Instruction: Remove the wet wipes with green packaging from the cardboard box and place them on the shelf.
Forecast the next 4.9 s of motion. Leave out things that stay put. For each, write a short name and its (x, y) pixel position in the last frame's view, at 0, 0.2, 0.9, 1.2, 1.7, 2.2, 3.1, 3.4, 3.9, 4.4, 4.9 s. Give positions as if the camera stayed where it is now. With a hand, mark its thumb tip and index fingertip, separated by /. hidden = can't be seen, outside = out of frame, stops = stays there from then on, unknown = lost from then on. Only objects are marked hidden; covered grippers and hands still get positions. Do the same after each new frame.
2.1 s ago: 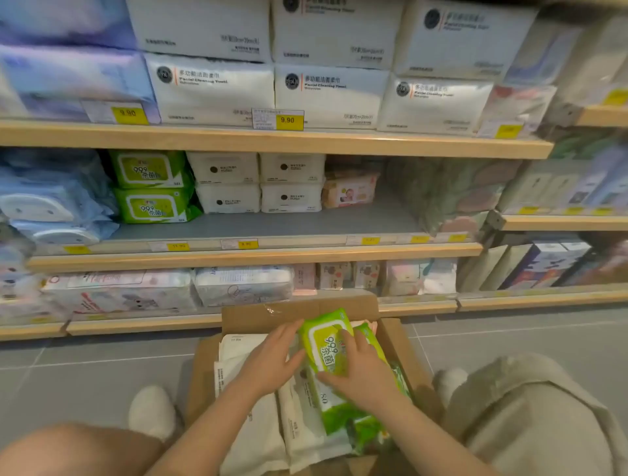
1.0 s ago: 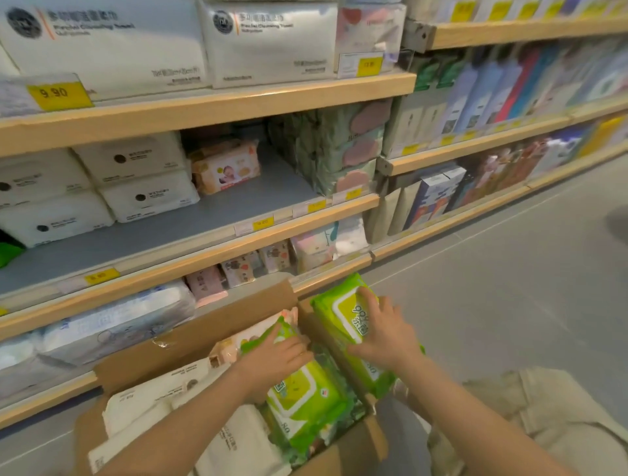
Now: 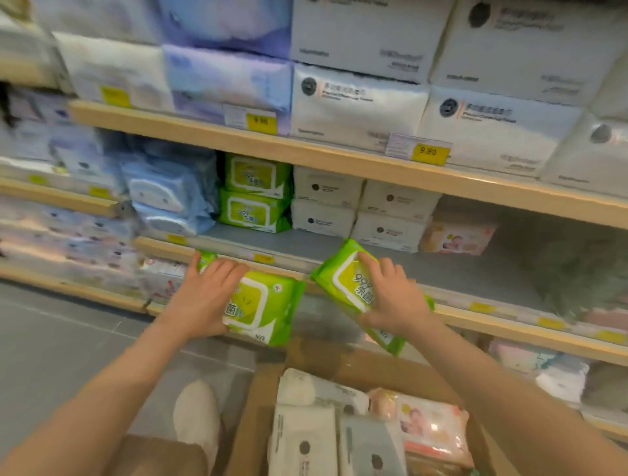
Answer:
bright green wet wipes pack: (368, 292) (326, 258) (290, 237) (288, 239) (229, 227) stops
bright green wet wipes pack: (250, 299) (212, 273) (223, 262) (218, 267) (187, 266) (233, 262) (247, 246) (241, 207) (228, 191) stops
left hand: (227, 337)/(238, 274) (198, 312)/(204, 253) (216, 297)/(215, 249) (210, 301)/(211, 252) (178, 299)/(181, 249) (239, 292)/(234, 244) (244, 258)/(213, 230) (174, 198)/(164, 171) (171, 202)/(175, 170) (178, 209)/(162, 174) (312, 335)/(312, 298)
right hand: (353, 315)/(360, 251) (315, 280)/(314, 226) (291, 237)/(288, 208) (297, 244)/(293, 221) (243, 232)/(235, 211) (246, 276)/(252, 261) (257, 263)/(276, 238) (252, 222)/(271, 207) (244, 207)/(256, 189) (251, 210)/(269, 191) (343, 299)/(357, 267)

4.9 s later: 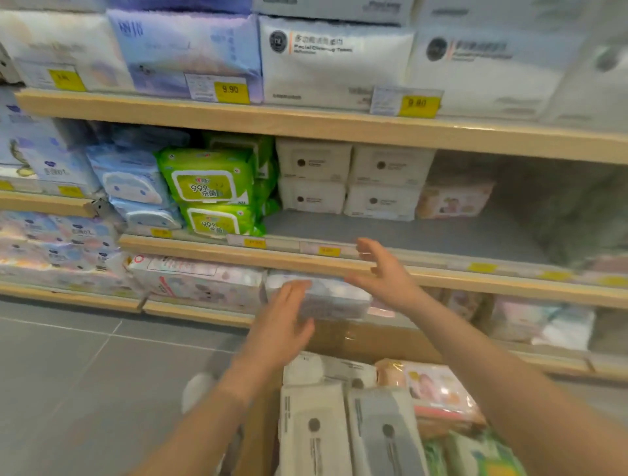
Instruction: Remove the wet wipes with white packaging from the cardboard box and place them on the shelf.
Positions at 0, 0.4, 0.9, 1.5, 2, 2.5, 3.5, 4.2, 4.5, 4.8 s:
white wet wipes pack: (388, 434) (388, 434) (388, 469) (424, 467) (419, 317) (307, 208) (305, 204) (313, 205) stops
white wet wipes pack: (314, 432) (314, 432) (314, 432) (309, 448) (276, 341) (226, 280) (235, 274) (339, 303) (368, 315) (366, 307)
left hand: (313, 316)/(309, 278) (349, 451)/(338, 402) (353, 459)/(324, 405) (353, 462)/(304, 396) (304, 353)/(266, 293) (244, 284)/(212, 237) (251, 283)/(228, 234) (362, 322)/(307, 249) (349, 322)/(358, 252) (360, 325)/(349, 270)
right hand: (342, 275)/(354, 240) (394, 438)/(402, 396) (381, 463)/(399, 418) (410, 468)/(426, 401) (406, 327)/(415, 271) (311, 223)/(295, 179) (312, 216)/(303, 185) (337, 290)/(364, 250) (351, 316)/(360, 243) (370, 338)/(369, 262)

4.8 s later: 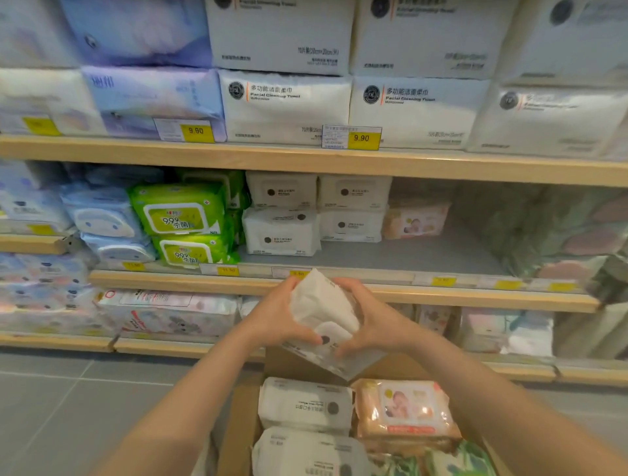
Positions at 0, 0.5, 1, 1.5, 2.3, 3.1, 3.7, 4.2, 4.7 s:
white wet wipes pack: (329, 324) (370, 246) (355, 240) (350, 233) stops
white wet wipes pack: (310, 454) (310, 454) (310, 454) (310, 454) (310, 454) (304, 454) (307, 429) (427, 439) (425, 437)
left hand: (323, 341)/(312, 289) (312, 249)/(300, 220) (296, 247)/(302, 218) (295, 248)/(299, 218) (285, 379)/(286, 346) outside/(249, 452) outside/(272, 471) outside outside/(338, 457)
right hand: (332, 353)/(329, 280) (365, 265)/(356, 216) (357, 250)/(347, 214) (350, 244)/(342, 218) (340, 341)/(334, 306) outside/(301, 440) (316, 461)/(309, 385) (420, 470)/(415, 395) outside/(410, 391)

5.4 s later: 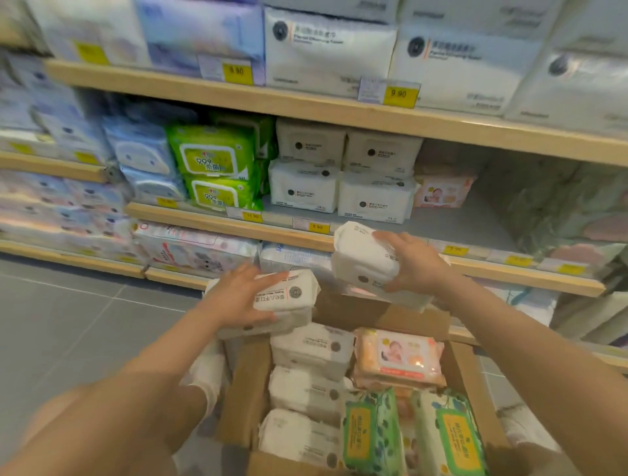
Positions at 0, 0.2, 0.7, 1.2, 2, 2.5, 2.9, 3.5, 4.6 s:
white wet wipes pack: (385, 263) (355, 226) (294, 190) (294, 196) (299, 197) (299, 197) (297, 191) (296, 192) (295, 196)
white wet wipes pack: (263, 302) (234, 268) (216, 238) (216, 241) (337, 290) (377, 277) (397, 210) (373, 210) (368, 211)
left hand: (280, 314)/(286, 265) (251, 277)/(255, 234) (231, 242)/(230, 207) (230, 245)/(229, 210) (318, 310)/(317, 255) (364, 291)/(363, 241) (329, 188)/(323, 177) (327, 194)/(325, 184) (352, 352)/(354, 330)
right hand: (381, 288)/(375, 230) (352, 247)/(343, 196) (297, 198)/(284, 164) (294, 209)/(288, 175) (359, 301)/(353, 266) (383, 293)/(378, 239) (401, 227)/(399, 179) (373, 219)/(389, 180) (398, 357)/(404, 322)

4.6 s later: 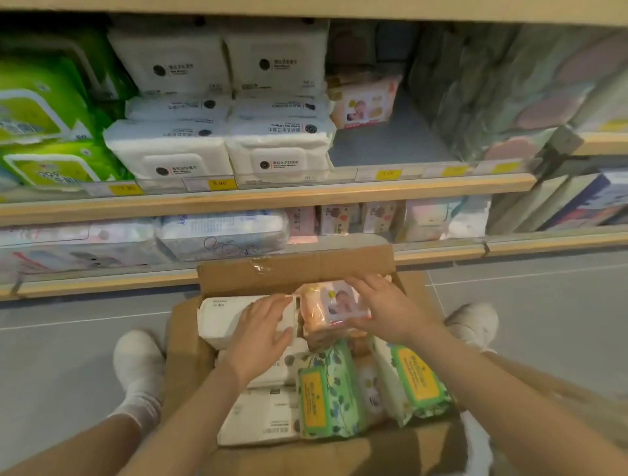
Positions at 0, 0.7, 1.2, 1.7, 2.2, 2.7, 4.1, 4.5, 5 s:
white wet wipes pack: (245, 319) (248, 319) (246, 316) (244, 201) (271, 152) (271, 153) (285, 167) (232, 148) (170, 91)
orange-pink baby wipes pack: (341, 306) (346, 309) (353, 302) (397, 211) (379, 135) (378, 146) (376, 123) stops
left hand: (291, 326)/(291, 297) (266, 352)/(273, 301) (264, 333)/(267, 284) (271, 228)/(265, 159) (285, 174)/(287, 105) (290, 176)/(296, 110) (302, 190)/(303, 103) (214, 189)/(186, 159) (153, 121)/(129, 102)
right hand: (343, 317)/(345, 274) (340, 327)/(336, 282) (347, 312)/(348, 277) (399, 232)/(400, 187) (372, 142)/(374, 102) (371, 149)/(378, 127) (310, 198)/(320, 137) (255, 173)/(270, 123) (193, 111)/(219, 91)

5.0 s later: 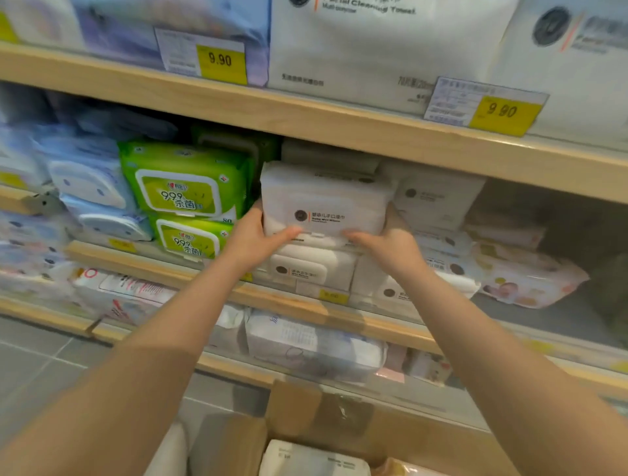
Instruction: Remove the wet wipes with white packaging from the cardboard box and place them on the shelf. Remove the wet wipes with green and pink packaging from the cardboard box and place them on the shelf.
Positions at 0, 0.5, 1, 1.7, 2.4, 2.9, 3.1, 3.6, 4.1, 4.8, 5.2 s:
white wet wipes pack: (326, 204) (322, 198) (320, 186) (320, 193) stops
left hand: (300, 226)/(282, 203) (291, 269)/(272, 229) (285, 268)/(279, 236) outside/(323, 437) outside outside outside outside outside outside outside/(433, 445)
right hand: (343, 228)/(368, 212) (330, 227)/(339, 180) (326, 208)/(337, 167) (383, 448)/(381, 388) outside outside outside outside outside outside outside

